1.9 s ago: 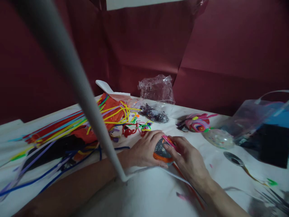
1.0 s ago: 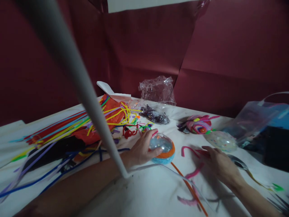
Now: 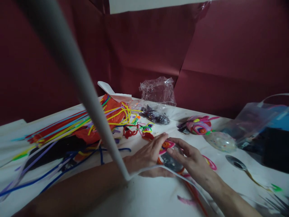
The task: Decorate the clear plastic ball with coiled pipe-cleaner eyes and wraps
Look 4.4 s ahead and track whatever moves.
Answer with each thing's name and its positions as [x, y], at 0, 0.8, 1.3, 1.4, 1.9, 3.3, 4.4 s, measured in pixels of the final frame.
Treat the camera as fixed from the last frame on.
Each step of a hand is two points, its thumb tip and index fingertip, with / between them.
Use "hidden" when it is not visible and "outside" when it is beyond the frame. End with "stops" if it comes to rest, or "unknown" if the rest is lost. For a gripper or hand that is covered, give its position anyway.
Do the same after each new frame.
coiled pink pipe-cleaner eye: [167, 146] [178, 140] [200, 142] [204, 144] [180, 142] [170, 151] [167, 153]
left hand: [175, 181]/[167, 134] [155, 137]/[155, 141] [154, 136]/[150, 143] [154, 140]/[155, 143] [175, 170]/[169, 141] unknown
right hand: [167, 147]/[164, 140] [188, 139]/[185, 142] [215, 144]/[211, 147] [215, 146]/[216, 148] [190, 148]/[190, 152] [176, 157]/[184, 165] [172, 159]/[183, 168]

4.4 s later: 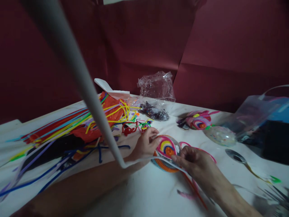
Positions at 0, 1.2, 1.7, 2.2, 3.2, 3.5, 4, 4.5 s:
coiled pink pipe-cleaner eye: [211, 157] [211, 157] [201, 154] [215, 149] [181, 154] stops
coiled pink pipe-cleaner eye: [166, 149] [164, 145] [164, 145] [163, 145] [163, 145] [162, 144] [161, 142] [160, 141]
left hand: [160, 138]/[160, 135] [171, 154]/[165, 137] [171, 156]/[164, 137] [168, 156]/[164, 137] [169, 156]/[164, 136] [173, 159]/[164, 137] [165, 146]/[162, 137] [162, 146]/[159, 131]

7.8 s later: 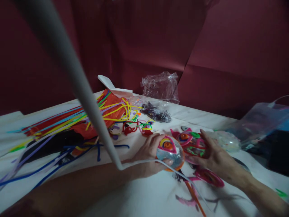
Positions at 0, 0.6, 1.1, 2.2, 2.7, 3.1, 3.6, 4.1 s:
coiled pink pipe-cleaner eye: [168, 145] [167, 145] [167, 146] [169, 148] [171, 150] stops
pink decorated lion-head ball with tassels: hidden [190, 142] [188, 140] [188, 139] [183, 137] [185, 138] [188, 140] [183, 135]
left hand: [171, 163]/[165, 135] [171, 163]/[166, 135] [171, 164]/[167, 136] [174, 166]/[167, 137] [179, 172]/[169, 139] [176, 171]/[168, 138] [176, 171]/[168, 138] [180, 177]/[169, 138]

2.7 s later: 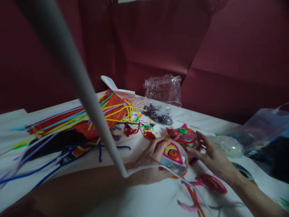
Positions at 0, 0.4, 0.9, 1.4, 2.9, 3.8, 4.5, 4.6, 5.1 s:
pink decorated lion-head ball with tassels: [186, 140] [188, 142] [191, 143] [185, 138] [171, 126] stops
left hand: [181, 176]/[171, 141] [179, 175]/[170, 141] [179, 175]/[171, 141] [182, 181]/[171, 141] [180, 171]/[172, 140] [173, 160]/[168, 141] [169, 155]/[164, 143] stops

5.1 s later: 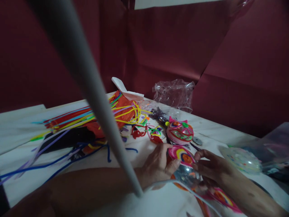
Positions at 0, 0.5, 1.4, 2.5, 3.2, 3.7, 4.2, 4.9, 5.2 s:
clear plastic ball with orange and blue wraps: [185, 172] [185, 172] [185, 171] [182, 171] [178, 163] stops
coiled pink pipe-cleaner eye: [224, 200] [224, 200] [224, 200] [224, 200] [224, 200] [221, 200] [211, 167] [213, 175] [204, 181]
coiled pink pipe-cleaner eye: [183, 156] [183, 156] [183, 157] [180, 157] [175, 152] [172, 149] [171, 148] [170, 147] [172, 155]
left hand: [178, 161]/[173, 148] [177, 162]/[173, 147] [178, 163]/[175, 152] [183, 169]/[189, 163] [174, 161]/[183, 156] [176, 168]/[183, 155] [180, 172]/[183, 156] [175, 158]/[181, 154] [177, 162]/[181, 151]
right hand: [188, 163]/[196, 162] [188, 161]/[186, 150] [188, 161]/[183, 150] [182, 162]/[174, 150] [244, 177]/[251, 189] [217, 194]/[222, 196] [208, 157]/[209, 160] [213, 161]/[213, 173] [203, 170]/[209, 182]

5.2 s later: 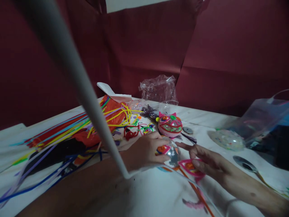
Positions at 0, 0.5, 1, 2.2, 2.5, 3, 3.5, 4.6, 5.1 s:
clear plastic ball with orange and blue wraps: [168, 156] [170, 157] [167, 159] [166, 163] [166, 164] [165, 163] [163, 163] [162, 164] [161, 161]
coiled pink pipe-cleaner eye: [192, 168] [190, 164] [185, 165] [184, 159] [187, 159] [180, 158] [176, 157] [174, 157] [169, 153]
coiled pink pipe-cleaner eye: [163, 149] [164, 148] [163, 148] [166, 145] [161, 150] [158, 150] [157, 149] [156, 151] [154, 148]
left hand: [168, 155]/[171, 144] [169, 158]/[164, 143] [169, 159]/[170, 146] [169, 166]/[170, 150] [171, 184]/[171, 152] [167, 173]/[169, 152] [164, 170]/[166, 150] [164, 174]/[165, 153] [168, 178]/[161, 150]
right hand: [189, 158]/[197, 168] [186, 151]/[191, 160] [181, 155]/[187, 164] [180, 148]/[184, 154] [185, 148]/[186, 152] [176, 148]/[181, 153] [168, 146]/[175, 150] [167, 146]/[171, 151] [180, 162]/[171, 153]

